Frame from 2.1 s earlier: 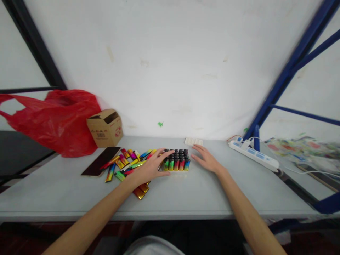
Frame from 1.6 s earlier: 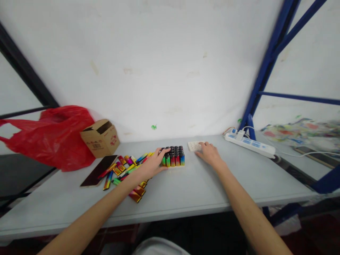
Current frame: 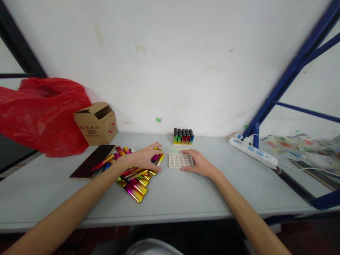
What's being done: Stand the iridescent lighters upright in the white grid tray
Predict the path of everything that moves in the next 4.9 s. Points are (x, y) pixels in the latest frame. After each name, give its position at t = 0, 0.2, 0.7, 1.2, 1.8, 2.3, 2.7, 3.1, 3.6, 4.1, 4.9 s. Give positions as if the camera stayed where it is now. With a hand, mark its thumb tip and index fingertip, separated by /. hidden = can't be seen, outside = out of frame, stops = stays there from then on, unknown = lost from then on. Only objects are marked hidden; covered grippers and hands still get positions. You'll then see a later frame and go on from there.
white grid tray: (181, 160) (179, 160) (172, 158) (173, 158) (174, 159) (171, 160) (170, 161) stops
gold iridescent lighter: (160, 160) (162, 155) (157, 149) (157, 150) (158, 153) (157, 155) (159, 154) (160, 154) (158, 152) (156, 150) (177, 151)
left hand: (159, 172)/(162, 155) (163, 167)/(165, 151) (162, 149)/(154, 144) (160, 147)/(162, 148) (161, 145)/(162, 150) (164, 153)/(157, 161) (166, 153)/(159, 161) (166, 155)/(158, 163) (165, 152)/(158, 160) (160, 149)/(158, 151) (181, 150)/(180, 149)
right hand: (182, 170)/(182, 152) (180, 170)/(180, 153) (173, 168)/(173, 150) (180, 170)/(180, 151) (180, 168)/(181, 152) (178, 170)/(179, 153) stops

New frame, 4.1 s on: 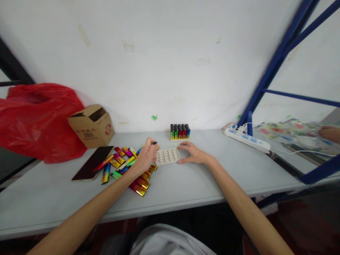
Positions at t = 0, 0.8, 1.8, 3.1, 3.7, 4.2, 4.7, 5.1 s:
gold iridescent lighter: (155, 147) (175, 145) stops
red iridescent lighter: hidden hidden (147, 147) (160, 141) (157, 144) (156, 145) (157, 144) (168, 142)
left hand: (158, 144)/(156, 147) (178, 144)/(177, 143) (150, 147)/(149, 147) (161, 143)/(164, 140) (165, 143)/(160, 150) (160, 145)/(156, 151) (165, 143)/(162, 145) (173, 144)/(172, 145)

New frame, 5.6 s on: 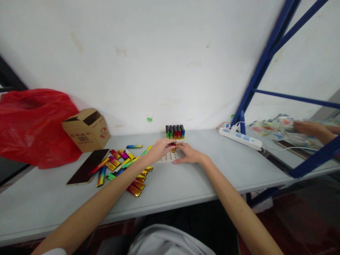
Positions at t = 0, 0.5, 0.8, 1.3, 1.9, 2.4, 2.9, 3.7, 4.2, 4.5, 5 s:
green iridescent lighter: hidden hidden (147, 151) (147, 149) (146, 146) (148, 150) (148, 149) (155, 148) (154, 149) (153, 149) (151, 149)
left hand: (176, 147)/(179, 145) (165, 138)/(167, 131) (149, 149)/(147, 150) (147, 154)/(151, 147) (148, 136)/(148, 135) (156, 141)/(154, 143) (156, 142)/(154, 143) (159, 145)/(160, 144) (156, 141)/(158, 148) (155, 141)/(156, 148) (152, 144)/(153, 148)
right hand: (174, 165)/(172, 148) (174, 165)/(172, 150) (174, 165)/(172, 150) (174, 165)/(173, 150) (175, 165)/(173, 150) (174, 164)/(172, 149) (168, 162)/(170, 145) (171, 167)/(172, 148) stops

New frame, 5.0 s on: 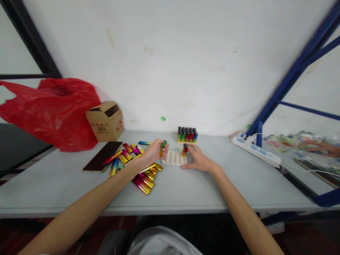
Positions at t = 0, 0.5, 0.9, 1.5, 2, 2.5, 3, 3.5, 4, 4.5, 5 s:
green iridescent lighter: (163, 147) (165, 146) (175, 148) (182, 150) stops
blue iridescent lighter: hidden hidden hidden hidden hidden (147, 143) (154, 135) (162, 142) (159, 141) (162, 145) (163, 145)
left hand: (165, 143)/(166, 147) (170, 145)/(171, 144) (181, 153)/(182, 149) (186, 154)/(188, 150) (185, 155)/(184, 147) (148, 144)/(149, 141) (159, 138)/(156, 135) (167, 137)/(166, 141) (161, 135)/(161, 144) (165, 141)/(163, 148) (166, 141)/(165, 148)

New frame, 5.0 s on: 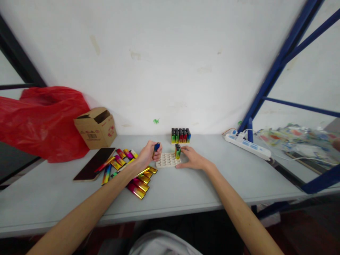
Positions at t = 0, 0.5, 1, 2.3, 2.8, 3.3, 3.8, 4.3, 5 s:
blue iridescent lighter: (157, 148) (160, 149) (174, 152) (179, 155) stops
magenta iridescent lighter: hidden hidden hidden (154, 153) (153, 139) (157, 145) (157, 149) (158, 148) (159, 151)
left hand: (158, 144)/(158, 151) (164, 146)/(164, 147) (178, 156)/(179, 152) (156, 154)/(151, 154) (157, 140)/(153, 139) (160, 143)/(160, 143) (159, 143)/(160, 149) (159, 142)/(162, 147) (162, 146)/(162, 151)

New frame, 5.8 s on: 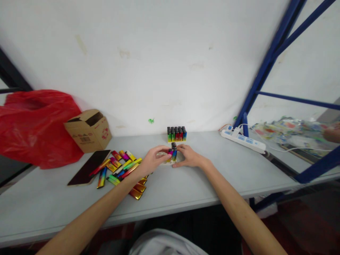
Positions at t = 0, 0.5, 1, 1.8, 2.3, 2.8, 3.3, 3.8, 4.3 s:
white grid tray: (167, 159) (166, 159) (166, 159) (166, 158) (168, 155) (168, 155) (169, 154) (173, 150) (173, 151)
magenta iridescent lighter: (169, 154) (173, 156) (174, 157) (178, 155) (178, 155) (178, 155) (178, 155) (183, 151) (183, 151)
pile of loose iridescent lighters: (121, 170) (121, 170) (121, 170) (121, 170) (127, 173) (126, 174) (131, 174) stops
left hand: (172, 156)/(172, 152) (175, 158)/(176, 154) (176, 158)/(177, 155) (169, 155)/(167, 154) (126, 170)/(129, 160) (142, 167)/(146, 156) (154, 165)/(158, 153) (153, 162)/(156, 158) (151, 171)/(150, 163)
right hand: (173, 168)/(172, 151) (174, 169)/(172, 151) (174, 168)/(172, 152) (173, 169)/(172, 151) (176, 165)/(177, 150) (176, 165)/(177, 152) (176, 164)/(177, 151) (180, 161)/(182, 149) (180, 161)/(182, 148)

